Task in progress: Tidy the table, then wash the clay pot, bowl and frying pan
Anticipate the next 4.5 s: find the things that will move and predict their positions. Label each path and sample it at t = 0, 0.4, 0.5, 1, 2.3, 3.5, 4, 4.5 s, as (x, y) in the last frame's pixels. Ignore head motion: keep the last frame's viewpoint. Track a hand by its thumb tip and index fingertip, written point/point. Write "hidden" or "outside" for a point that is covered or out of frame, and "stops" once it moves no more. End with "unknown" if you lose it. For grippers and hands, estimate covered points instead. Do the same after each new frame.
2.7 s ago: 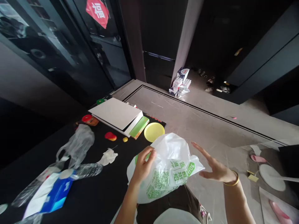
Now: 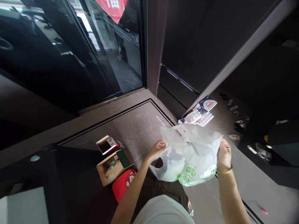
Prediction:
white plastic bag with green print: (189, 154) (171, 115) (165, 109) (144, 87) (109, 52) (102, 41) (130, 44) (146, 46)
sliding glass door with red decoration: (121, 47) (121, 47) (121, 47) (121, 47) (121, 47) (121, 47) (99, 12) (111, 26)
paper receipt label: (180, 132) (163, 103) (170, 95) (151, 75) hidden hidden hidden hidden
left hand: (166, 146)/(164, 145) (160, 112)/(161, 113) (149, 102)/(151, 104) (114, 86)/(113, 91) (109, 50)/(111, 51) (84, 23)/(82, 20) (65, 10)/(57, 6) (82, 16)/(78, 18)
right hand: (220, 139)/(216, 143) (190, 101)/(186, 101) (188, 94)/(185, 95) (167, 74)/(166, 77) (114, 42)/(113, 44) (108, 26)/(109, 30) unknown

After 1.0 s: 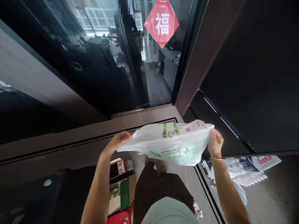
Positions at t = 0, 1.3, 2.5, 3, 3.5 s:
white plastic bag with green print: (171, 144) (144, 85) (143, 68) (170, 68) (186, 68)
sliding glass door with red decoration: (161, 57) (161, 57) (161, 57) (152, 48) (157, 55)
left hand: (133, 137)/(132, 139) (145, 82)/(147, 83) (133, 53)/(132, 50) (123, 41)/(118, 39) (135, 44)/(132, 46)
right hand: (212, 130)/(208, 131) (153, 75)/(151, 76) (153, 54)/(153, 58) unknown

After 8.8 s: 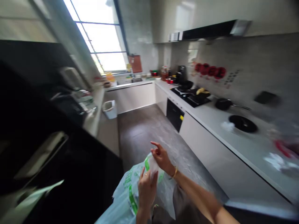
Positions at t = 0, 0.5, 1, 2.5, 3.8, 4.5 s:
white plastic bag with green print: (135, 190) (240, 175) (261, 168) (189, 102) (150, 85) (145, 79)
paper receipt label: hidden hidden hidden (187, 102) (147, 83) hidden
left hand: (155, 172)/(155, 172) (236, 166)/(237, 170) (254, 159)/(254, 161) (174, 107)/(172, 109) (149, 85)/(150, 86) (144, 81)/(143, 85)
right hand: (151, 149)/(150, 143) outside outside (204, 90)/(203, 92) (153, 77)/(154, 79) (148, 72)/(148, 74)

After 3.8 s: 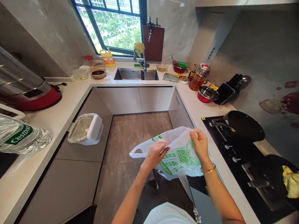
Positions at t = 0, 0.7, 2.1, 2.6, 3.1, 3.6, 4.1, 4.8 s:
white plastic bag with green print: (174, 154) (164, 111) (95, 85) (90, 82) (89, 80) (88, 83) (87, 83) (76, 80)
left hand: (169, 149)/(170, 148) (159, 110)/(154, 116) (100, 88)/(102, 86) (96, 86)/(89, 81) (94, 85)/(94, 84) (91, 87)/(91, 89) (85, 88)/(85, 91) (56, 79)/(63, 85)
right hand: (191, 133)/(189, 133) (176, 94)/(175, 98) (93, 68)/(95, 74) (83, 67)/(84, 73) (80, 64)/(84, 70) (83, 67)/(89, 74) (90, 67)/(95, 75) (87, 64)/(90, 70)

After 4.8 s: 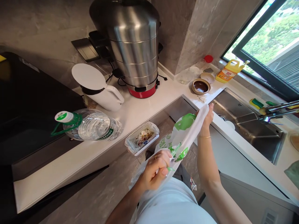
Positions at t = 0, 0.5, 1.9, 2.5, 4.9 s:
white plastic bag with green print: (182, 140) (175, 138) (173, 159) (166, 177) (199, 141)
paper receipt label: hidden (163, 153) (159, 170) (161, 182) (146, 135)
left hand: (165, 172)/(164, 174) (153, 159)/(157, 158) (154, 183)/(144, 183) (161, 210)/(150, 208) (143, 136)/(142, 135)
right hand: (214, 104)/(206, 111) (209, 106)/(202, 105) (180, 199)/(178, 190) (174, 194)/(193, 185) (201, 144)/(204, 146)

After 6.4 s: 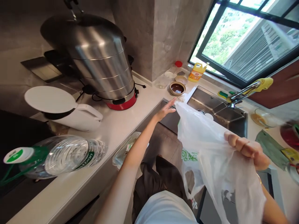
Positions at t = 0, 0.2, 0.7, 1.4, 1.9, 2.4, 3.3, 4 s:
white plastic bag with green print: (215, 159) (236, 168) (259, 181) (221, 174) outside outside outside outside
left hand: (175, 110)/(177, 99) (189, 112)/(195, 110) (224, 121)/(218, 122) (213, 138)/(211, 137) (265, 191)/(258, 190) (244, 196)/(246, 188) (198, 198)/(199, 187) outside
right hand: (256, 151)/(251, 156) outside/(289, 163) outside outside outside outside unknown

